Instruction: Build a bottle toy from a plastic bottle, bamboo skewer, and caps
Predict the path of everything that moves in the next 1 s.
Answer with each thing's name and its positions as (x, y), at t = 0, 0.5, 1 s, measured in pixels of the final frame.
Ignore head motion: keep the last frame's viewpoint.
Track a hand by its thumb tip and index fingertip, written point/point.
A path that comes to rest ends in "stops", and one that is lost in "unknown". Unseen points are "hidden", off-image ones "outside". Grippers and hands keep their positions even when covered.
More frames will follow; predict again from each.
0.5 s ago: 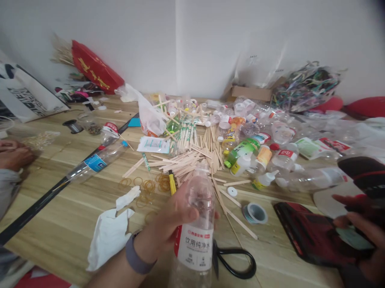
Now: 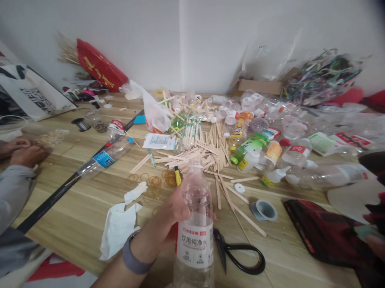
clear plastic bottle with red and white label: (195, 232) (172, 217) (171, 211)
left hand: (192, 212)/(203, 184) (183, 182)/(188, 169) (172, 174)/(185, 176)

